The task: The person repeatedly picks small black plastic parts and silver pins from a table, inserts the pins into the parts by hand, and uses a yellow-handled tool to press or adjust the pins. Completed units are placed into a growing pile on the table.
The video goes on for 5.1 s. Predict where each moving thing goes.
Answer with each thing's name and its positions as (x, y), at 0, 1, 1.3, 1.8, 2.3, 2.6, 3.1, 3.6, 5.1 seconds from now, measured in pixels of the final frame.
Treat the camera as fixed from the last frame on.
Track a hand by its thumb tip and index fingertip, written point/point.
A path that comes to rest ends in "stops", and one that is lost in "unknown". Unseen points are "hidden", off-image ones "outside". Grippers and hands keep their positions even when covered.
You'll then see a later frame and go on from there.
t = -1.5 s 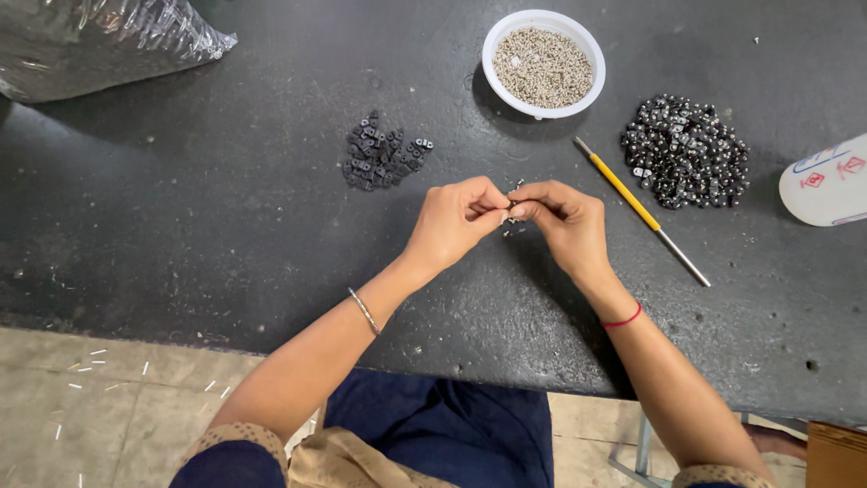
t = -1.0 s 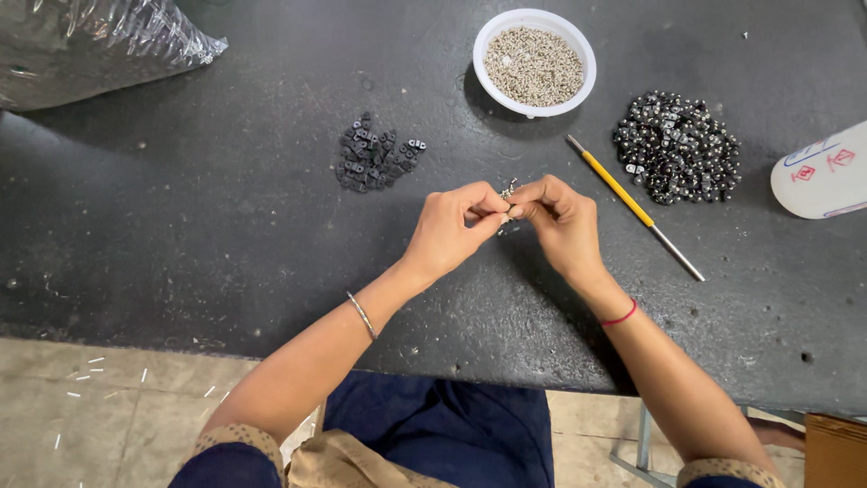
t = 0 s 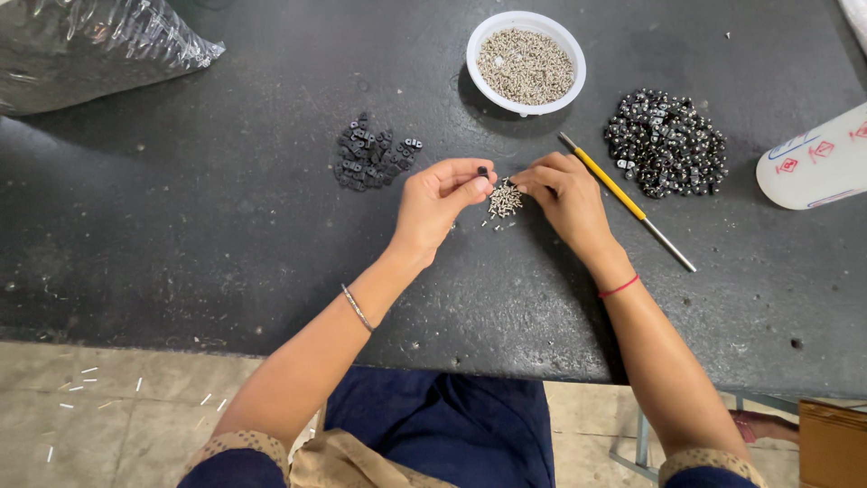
small black plastic part: (482, 172) (500, 191) (503, 190) (506, 191) (710, 111) hidden hidden hidden hidden
small black plastic part: hidden hidden hidden hidden hidden hidden (461, 156) (486, 177) (503, 195)
left hand: (483, 181)/(489, 167) (493, 199)/(491, 193) (497, 200)/(496, 195) (499, 198)/(497, 191) (412, 147)/(413, 136) (412, 147)/(408, 141) (457, 163)/(456, 147) (481, 186)/(479, 173) (496, 198)/(496, 191)
right hand: (523, 188)/(517, 180) (509, 195)/(512, 189) (513, 194)/(505, 183) (515, 191)/(509, 185) (710, 120)/(714, 112) (591, 151)/(586, 142) (510, 186)/(506, 173) (507, 187)/(512, 179) (510, 192)/(509, 192)

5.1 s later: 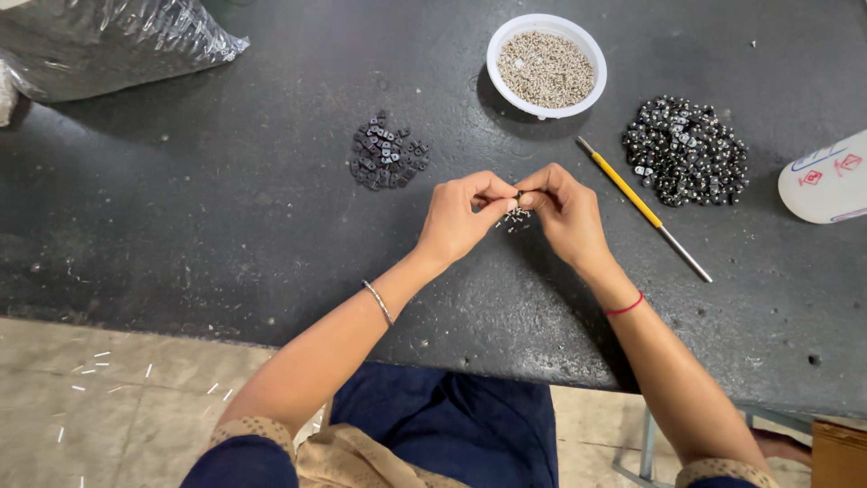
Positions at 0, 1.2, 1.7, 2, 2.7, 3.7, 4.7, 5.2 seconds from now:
small black plastic part: (519, 197) (479, 152) (510, 180) (516, 186) (522, 194) (698, 124) hidden hidden
small black plastic part: hidden hidden hidden hidden hidden hidden (474, 155) (492, 175)
left hand: (512, 200)/(511, 193) (483, 160)/(483, 148) (504, 191)/(503, 181) (510, 196)/(507, 189) (516, 205)/(515, 198) (401, 125)/(399, 120) (468, 162)/(463, 152) (489, 182)/(487, 168)
right hand: (525, 195)/(524, 194) (504, 233)/(499, 221) (526, 195)/(533, 186) (523, 197)/(531, 187) (530, 196)/(528, 189) (697, 138)/(705, 128) (536, 206)/(535, 192) (535, 206)/(533, 191)

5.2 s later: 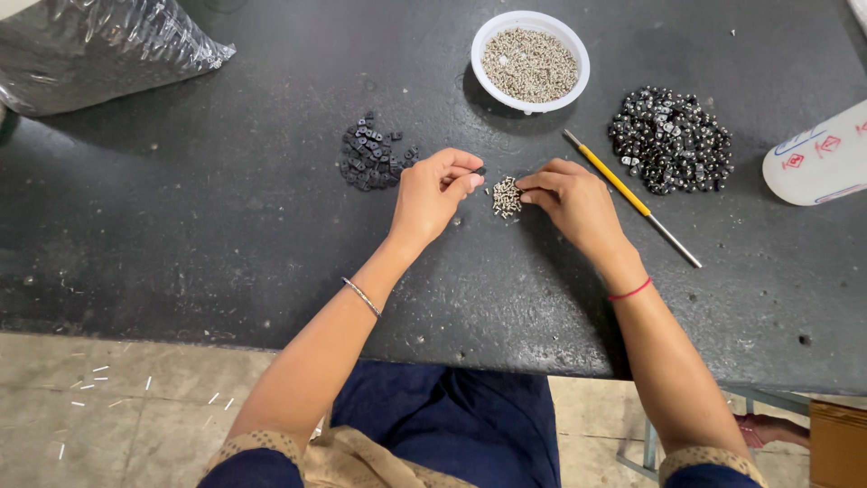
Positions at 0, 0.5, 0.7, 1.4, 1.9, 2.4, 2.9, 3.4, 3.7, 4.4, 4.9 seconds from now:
small black plastic part: (481, 171) (483, 174) (484, 174) (499, 184) (508, 190) (495, 171) (488, 170) (504, 184) (507, 186) (570, 144) hidden
left hand: (478, 178)/(475, 164) (478, 181)/(478, 167) (480, 179)/(480, 168) (494, 192)/(493, 187) (501, 195)/(501, 194) (492, 180)/(488, 171) (487, 178)/(491, 163) (499, 194)/(498, 187) (502, 197)/(501, 191) (449, 155)/(450, 145) (417, 154)/(411, 150)
right hand: (524, 200)/(522, 185) (528, 195)/(525, 186) (520, 188)/(522, 181) (507, 191)/(514, 181) (516, 191)/(513, 185) (537, 194)/(533, 180) (527, 203)/(525, 193) (514, 190)/(517, 180) (519, 191)/(519, 181) (584, 150)/(583, 142) (558, 164)/(556, 153)

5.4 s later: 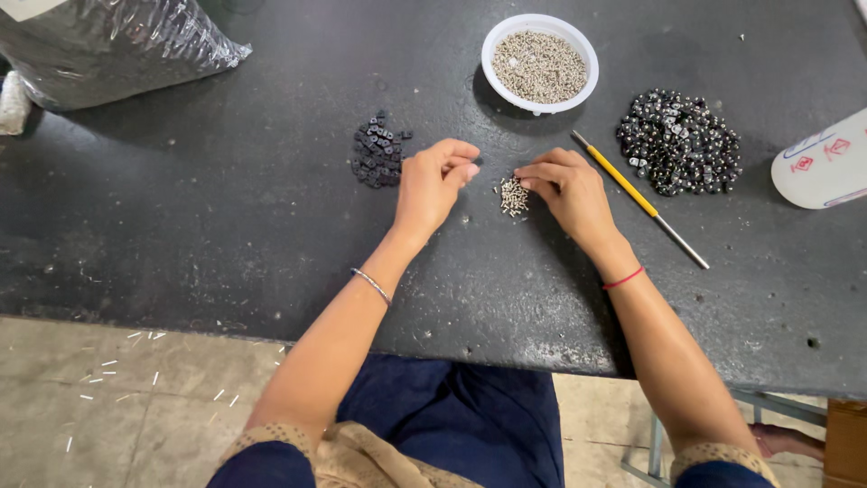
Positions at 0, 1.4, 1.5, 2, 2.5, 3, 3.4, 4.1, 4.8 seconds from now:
small black plastic part: (477, 161) (517, 184) (517, 185) (518, 179) (487, 151) (503, 168) (511, 178) (516, 190) (524, 177)
left hand: (472, 167)/(472, 152) (509, 191)/(509, 186) (510, 194)/(510, 189) (513, 189)/(511, 179) (486, 160)/(488, 149) (499, 177)/(498, 170) (506, 186)/(506, 181) (509, 194)/(511, 189) (492, 176)/(487, 165)

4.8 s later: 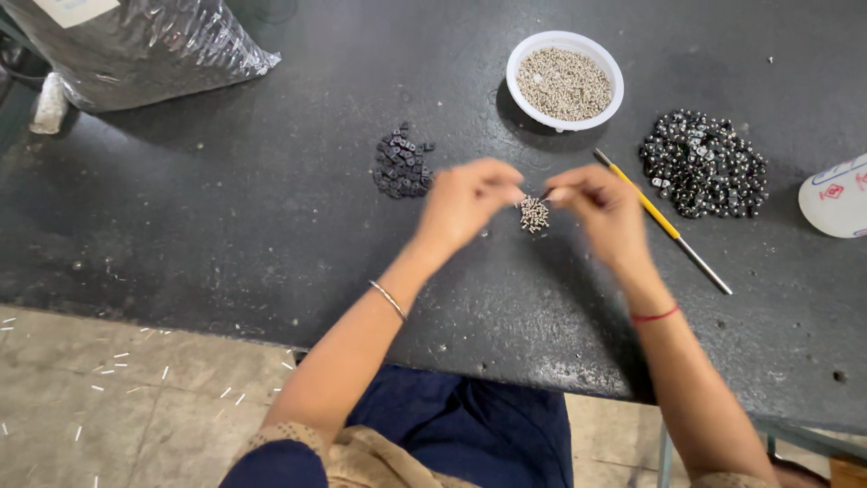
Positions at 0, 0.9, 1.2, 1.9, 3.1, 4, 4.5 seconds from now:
pile of black plastic parts: (404, 164) (467, 170) (469, 171) (465, 153) stops
small black plastic part: hidden hidden hidden (485, 189) (534, 176) (544, 184) (546, 185)
left hand: (514, 192)/(509, 180) (492, 140)/(472, 125) (443, 102)/(446, 96) (484, 198)/(475, 189) (525, 183)/(528, 172) (538, 188)/(536, 179) (541, 188)/(541, 182)
right hand: (557, 190)/(555, 184) (631, 161)/(629, 150) (558, 199)/(554, 187) (551, 203)/(554, 195) (546, 185)/(548, 177) (554, 187)/(549, 174) (554, 185)/(550, 181)

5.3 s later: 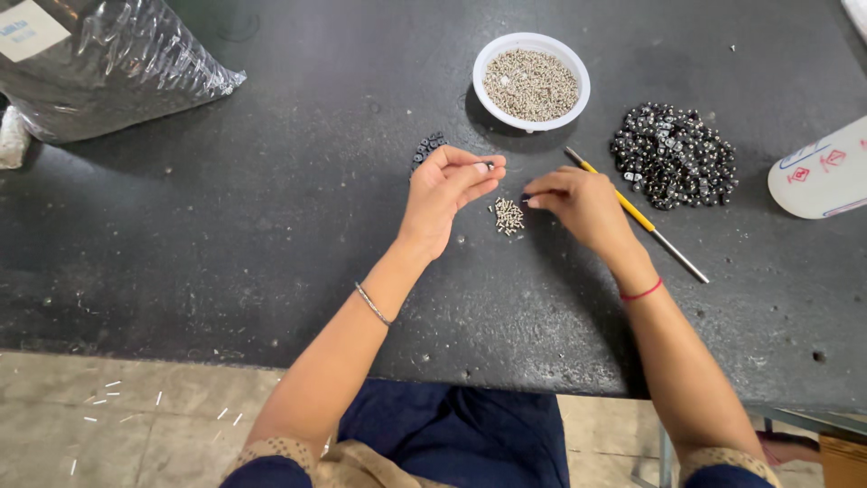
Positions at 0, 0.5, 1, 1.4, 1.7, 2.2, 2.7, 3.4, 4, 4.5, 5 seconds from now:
yellow-handled metal tool: (637, 214) (637, 214) (637, 214) (637, 214) (637, 214) (637, 214) (637, 214) (637, 213) (561, 195) stops
small black plastic part: (489, 167) (479, 152) (483, 163) (508, 174) (512, 175) (513, 177) (517, 190) (478, 160) (464, 153) (466, 155) (471, 166)
left hand: (480, 168)/(478, 163) (476, 161)/(487, 153) (483, 169)/(487, 165) (503, 182)/(505, 174) (504, 183)/(501, 178) (503, 184)/(503, 182) (511, 194)/(509, 194) (471, 158)/(476, 148) (458, 156)/(465, 147) (461, 159)/(467, 150) (468, 171)/(471, 159)
right hand: (533, 202)/(531, 186) (529, 186)/(532, 177) (519, 185)/(525, 176) (519, 184)/(524, 176) (521, 183)/(526, 176) (520, 184)/(526, 174) (526, 187)/(521, 185) (593, 180)/(604, 171) (525, 183)/(527, 169) (526, 181)/(528, 166) (532, 184)/(528, 174)

